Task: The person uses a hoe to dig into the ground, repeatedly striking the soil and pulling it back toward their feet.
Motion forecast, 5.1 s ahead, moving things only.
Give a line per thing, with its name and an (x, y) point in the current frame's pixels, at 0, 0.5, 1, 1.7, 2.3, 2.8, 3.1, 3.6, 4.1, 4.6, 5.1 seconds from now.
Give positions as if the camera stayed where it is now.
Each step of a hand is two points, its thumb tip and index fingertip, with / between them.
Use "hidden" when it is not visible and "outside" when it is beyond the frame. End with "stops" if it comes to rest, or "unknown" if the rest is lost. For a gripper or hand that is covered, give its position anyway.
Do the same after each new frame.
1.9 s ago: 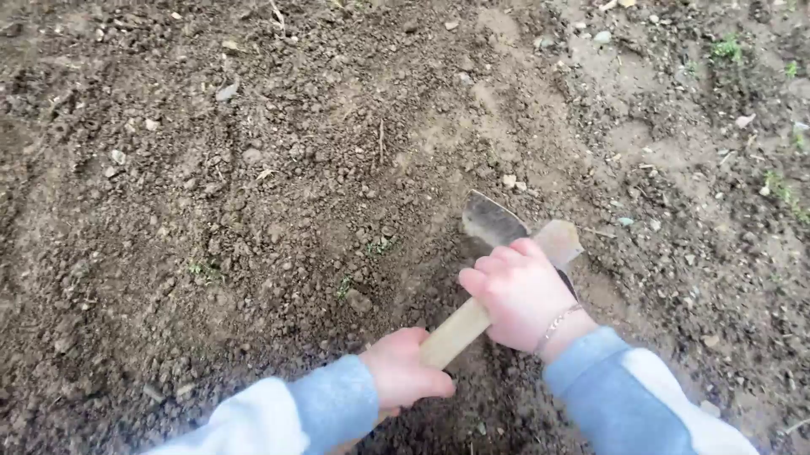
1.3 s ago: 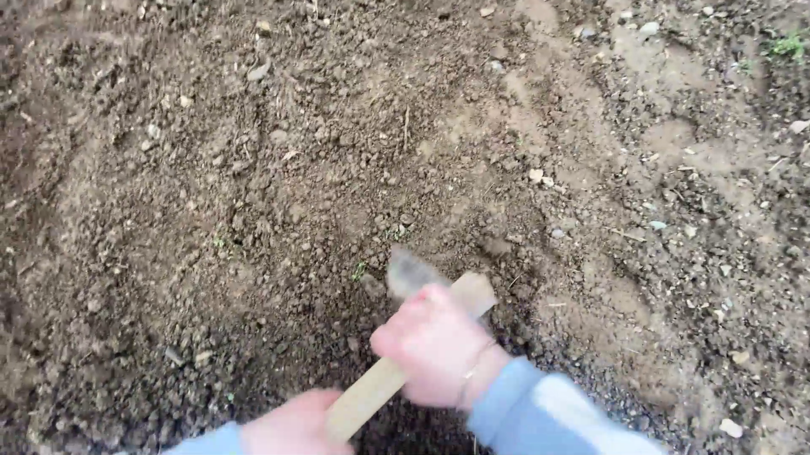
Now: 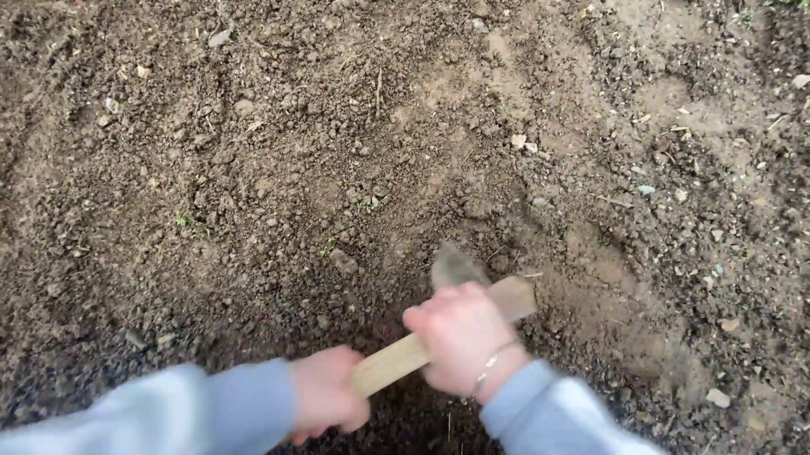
wooden-handled metal hoe: (468, 316) (481, 285) (415, 350) (567, 214) (422, 268) (509, 159) (455, 250) (431, 352) (566, 267) (404, 308) (454, 166)
left hand: (357, 424)/(358, 407) (373, 419)/(376, 393) outside (451, 326)/(455, 298) (313, 402)/(315, 376) (443, 297)/(441, 281) (427, 359)/(411, 365) outside (508, 363)/(476, 365) (347, 422)/(331, 436) (420, 254)/(413, 260)
right hand: (440, 349)/(434, 344) (452, 323)/(449, 321) (373, 407)/(366, 390) (519, 267)/(498, 243) (387, 335)/(379, 300) (449, 183)/(459, 196) (405, 286)/(410, 296) (363, 381)/(370, 402) (500, 296)/(504, 305) (349, 318)/(347, 332) (397, 207)/(400, 205)

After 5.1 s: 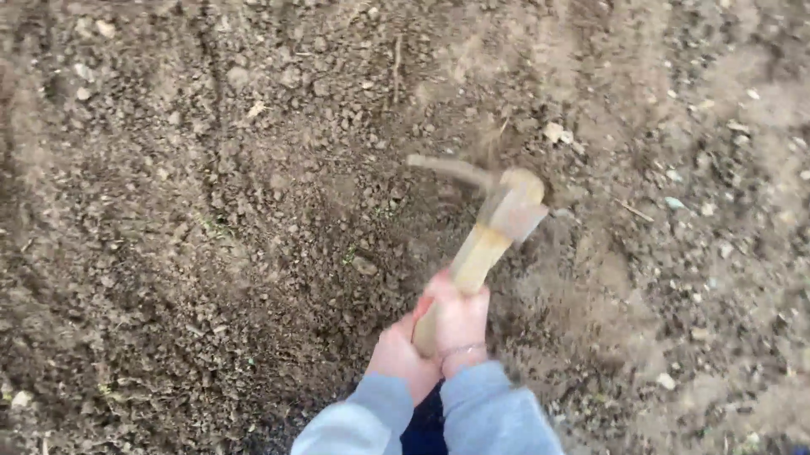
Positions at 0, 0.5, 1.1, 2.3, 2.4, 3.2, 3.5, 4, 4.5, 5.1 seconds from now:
wooden-handled metal hoe: (483, 249) (505, 249) (457, 301) (484, 294) (574, 213) (514, 201) (631, 97) (498, 197) outside (575, 93)
left hand: (445, 352)/(436, 335) (468, 352)/(450, 347) (430, 397)/(413, 387) (456, 394)/(439, 387) (537, 325)/(508, 323) (481, 304)/(473, 311) (554, 212)/(523, 211) (466, 287)/(447, 290) (621, 90)/(573, 107) (549, 180)/(522, 195)
right hand: (426, 306)/(429, 304) (447, 293)/(449, 301) (416, 332)/(413, 345) (435, 335)/(438, 344) (510, 260)/(516, 267) (469, 237)/(472, 244) (553, 140)/(562, 146) (452, 222)/(454, 231) (595, 37)/(602, 51) (530, 121)/(534, 129)

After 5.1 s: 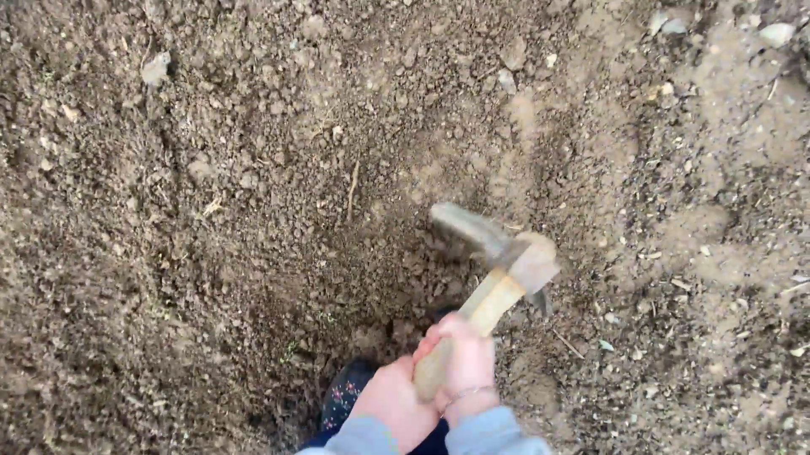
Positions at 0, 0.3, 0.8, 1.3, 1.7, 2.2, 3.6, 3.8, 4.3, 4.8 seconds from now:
wooden-handled metal hoe: (492, 298) (647, 189) (463, 302) (592, 138) (507, 221) (658, 34) (487, 226) (471, 255) (646, 93) (483, 235)
left hand: (448, 386)/(430, 381) (551, 296)/(520, 286) (431, 393)/(411, 387) (523, 258)/(498, 246) (476, 333)/(454, 311) (587, 131)/(545, 157) (451, 282)/(428, 317) (445, 315)/(421, 362) (593, 170)/(533, 207) (466, 283)/(436, 329)
right hand: (440, 327)/(442, 337) (551, 221)/(560, 225) (416, 331)/(417, 344) (507, 193)/(509, 197) (452, 249)/(455, 259) (665, 42)/(571, 88) (497, 227)/(443, 259) (484, 261)/(434, 297) (650, 95)/(563, 141) (481, 235)/(437, 277)

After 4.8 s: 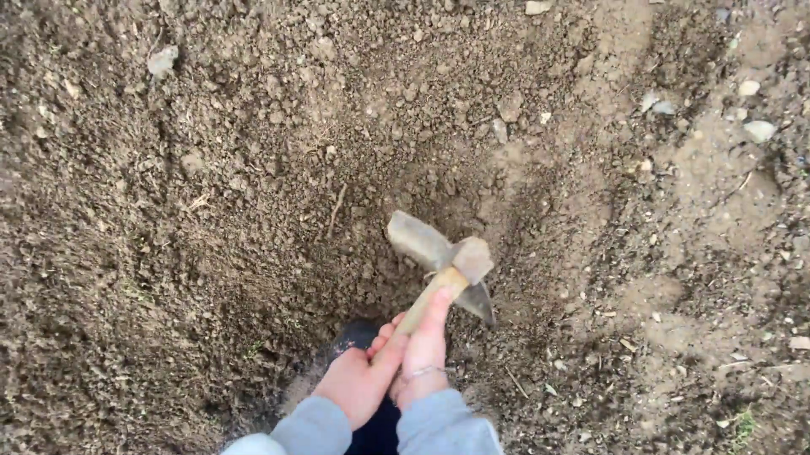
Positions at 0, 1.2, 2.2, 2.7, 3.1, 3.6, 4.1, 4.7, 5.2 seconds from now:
wooden-handled metal hoe: (443, 288) (504, 201) (523, 231) (552, 251) (551, 295) (577, 192) (483, 256) (516, 208) (535, 258)
left hand: (415, 338)/(386, 368) (455, 252)/(428, 291) (474, 281)/(442, 315) (516, 282)/(483, 311) (503, 331)/(466, 355) (534, 235)/(497, 267) (442, 306)/(427, 345) (495, 246)/(468, 280) (503, 306)/(478, 342)
right hand: (441, 288)/(395, 319) (526, 208)/(454, 230) (542, 240)/(464, 261) (561, 252)/(506, 265) (560, 307)/(495, 311) (586, 207)/(522, 223) (491, 261)/(441, 285) (535, 208)/(479, 232) (555, 265)/(487, 293)

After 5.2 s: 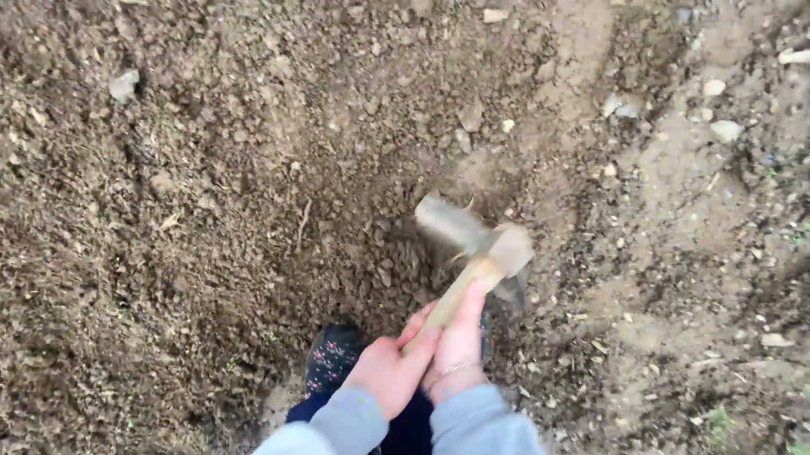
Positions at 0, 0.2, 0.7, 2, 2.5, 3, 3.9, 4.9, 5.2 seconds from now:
wooden-handled metal hoe: (475, 281) (651, 221) (542, 277) (475, 223) outside (455, 223) (493, 203) (557, 108) (524, 137)
left hand: (438, 331)/(422, 364) (596, 269)/(536, 295) (509, 313)/(469, 330) (436, 276)/(428, 317) (533, 89)/(516, 140) (422, 271)/(414, 314) (458, 250)/(449, 289) (513, 164)/(498, 216) (492, 184)/(476, 229)
right hand: (493, 288)/(431, 315) (668, 231)/(574, 246) (539, 273)/(485, 291) (474, 227)/(435, 261) (600, 12)/(523, 76) (454, 218)/(419, 254) (498, 207)/(456, 239) (569, 110)/(508, 154) (535, 136)/(489, 177)

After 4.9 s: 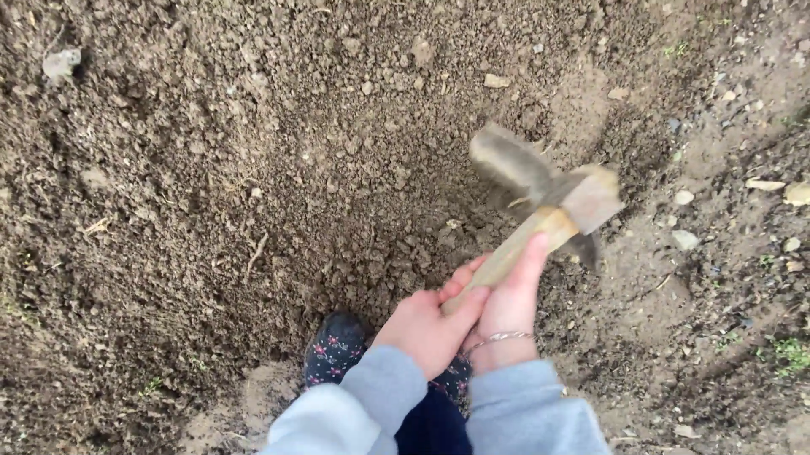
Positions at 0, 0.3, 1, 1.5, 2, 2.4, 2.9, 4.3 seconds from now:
wooden-handled metal hoe: (538, 235) (501, 244) (594, 204) (488, 309) (639, 198) (470, 294) outside (728, 84)
left hand: (484, 290)/(459, 324) (459, 294)/(435, 323) (526, 258)/(483, 283) (449, 358)/(408, 386) (557, 252)/(507, 270) (430, 339)/(402, 374) outside/(715, 266) (692, 118)/(607, 165)
right hand: (550, 242)/(481, 263) (512, 249)/(457, 273) (581, 225)/(512, 228) (501, 315)/(440, 335) (648, 217)/(569, 197) (478, 295)/(424, 320) outside/(788, 236) (739, 73)/(615, 128)

